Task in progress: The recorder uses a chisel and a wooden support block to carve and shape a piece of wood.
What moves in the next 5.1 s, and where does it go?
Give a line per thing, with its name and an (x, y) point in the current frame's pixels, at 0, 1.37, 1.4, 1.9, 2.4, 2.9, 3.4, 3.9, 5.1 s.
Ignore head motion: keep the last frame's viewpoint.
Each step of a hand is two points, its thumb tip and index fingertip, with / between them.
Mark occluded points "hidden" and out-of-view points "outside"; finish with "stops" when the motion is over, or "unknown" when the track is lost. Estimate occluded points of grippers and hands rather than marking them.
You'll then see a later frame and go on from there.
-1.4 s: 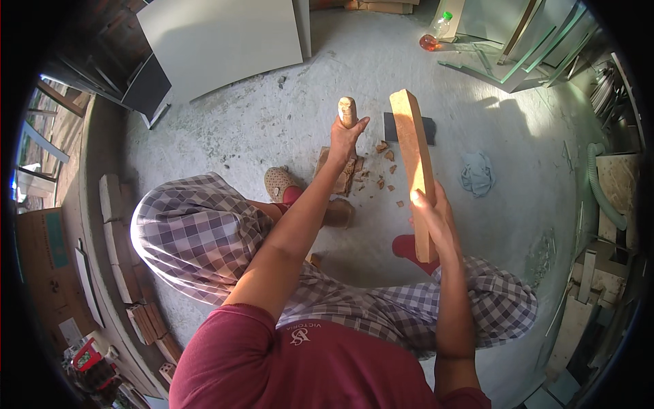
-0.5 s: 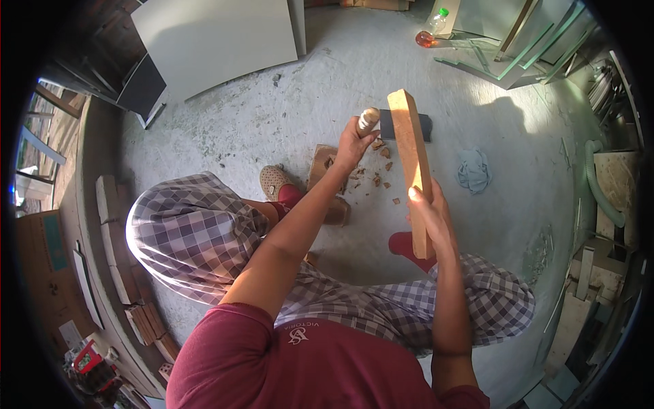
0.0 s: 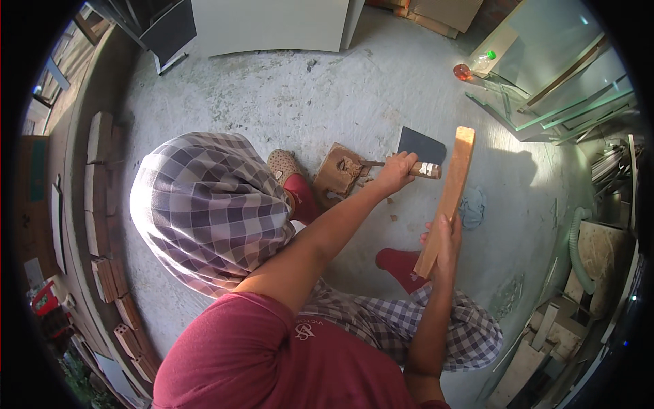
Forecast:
long square wooden stick: (449, 201) (465, 204) (466, 204) (464, 202) (478, 203) (439, 202) stops
right hand: (445, 215)/(446, 210) (461, 214)/(460, 209) (461, 214)/(460, 209) (460, 213)/(460, 208) (473, 216)/(471, 208) (434, 215)/(434, 209) (433, 216)/(432, 210) (429, 215)/(433, 209) (427, 215)/(433, 209)

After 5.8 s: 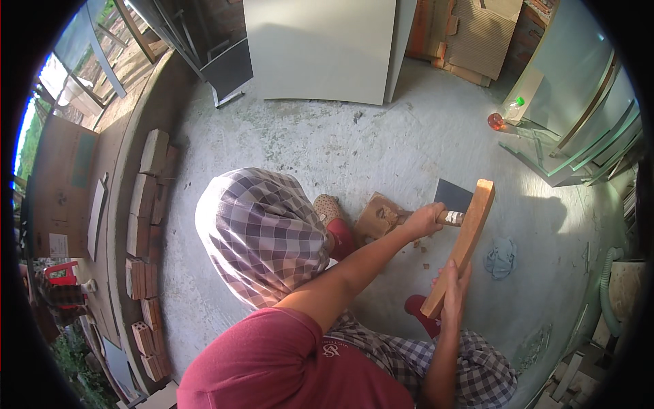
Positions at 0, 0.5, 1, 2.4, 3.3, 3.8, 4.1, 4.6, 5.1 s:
wood-handled chisel: (429, 216) (431, 216) (431, 216) (430, 214) (419, 213) (422, 210) (420, 209) (418, 207) (377, 184)
long square wooden stick: (463, 249) (463, 250) (464, 250) (462, 247) (452, 243) (455, 248) (505, 241) (473, 235) (472, 238)
left hand: (439, 224)/(442, 213) (440, 224)/(443, 212) (440, 224)/(443, 212) (440, 223)/(442, 210) (432, 223)/(432, 215) (432, 218)/(430, 207) (431, 214)/(428, 204) (431, 211)/(425, 202) (392, 179)/(386, 177)
right hand: (454, 261)/(461, 257) (456, 261)/(461, 257) (455, 261)/(463, 257) (454, 257)/(461, 253) (446, 254)/(451, 251) (451, 257)/(451, 255) (487, 254)/(493, 247) (461, 250)/(473, 241) (464, 248)/(470, 238)

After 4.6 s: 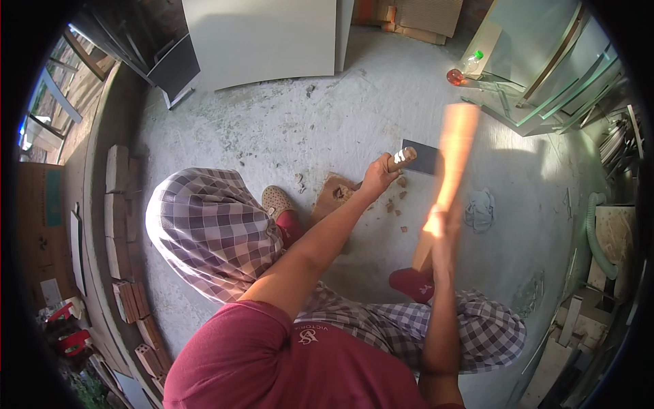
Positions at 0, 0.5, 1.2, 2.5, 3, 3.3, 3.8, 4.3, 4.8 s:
wood-handled chisel: (384, 170) (340, 154) (350, 148) (361, 151) (360, 155) (366, 153) (364, 162) (372, 159) (358, 147)
long square wooden stick: (446, 189) (444, 192) (435, 195) (423, 194) (422, 192) (426, 191) (430, 191) stops
left hand: (398, 172)/(391, 163) (353, 146)/(347, 145) (365, 147)/(359, 144) (375, 150)/(368, 147) (372, 151)/(364, 146) (378, 152)/(371, 147) (376, 161)/(369, 154) (381, 157)/(375, 149) (372, 145)/(365, 141)
right hand: (435, 207)/(447, 196) (438, 204)/(443, 193) (428, 210)/(431, 202) (420, 209)/(428, 198) (417, 206)/(426, 195) (423, 208)/(432, 197) (426, 206)/(437, 196) (428, 210)/(437, 201) (423, 211)/(432, 204)

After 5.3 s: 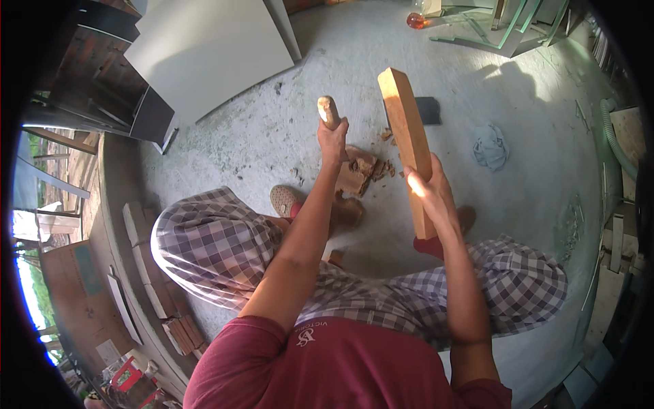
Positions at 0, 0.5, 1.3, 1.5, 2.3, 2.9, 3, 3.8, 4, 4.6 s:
wood-handled chisel: (332, 128) (319, 124) (354, 129) (356, 129) (368, 132) (367, 133) (365, 134) (370, 137) stops
left hand: (343, 119)/(336, 120) (328, 112)/(322, 114) (367, 122)/(360, 123) (369, 121)/(363, 123) (380, 128)/(376, 121) (384, 129)/(378, 122) (383, 128)/(377, 120) (389, 127)/(381, 125) stops
right hand: (406, 168)/(420, 156) (404, 166)/(415, 156) (406, 171)/(418, 162) (411, 171)/(424, 161) (414, 172)/(426, 162) (413, 173)/(432, 146) (410, 173)/(430, 145) (405, 185)/(423, 152) stops

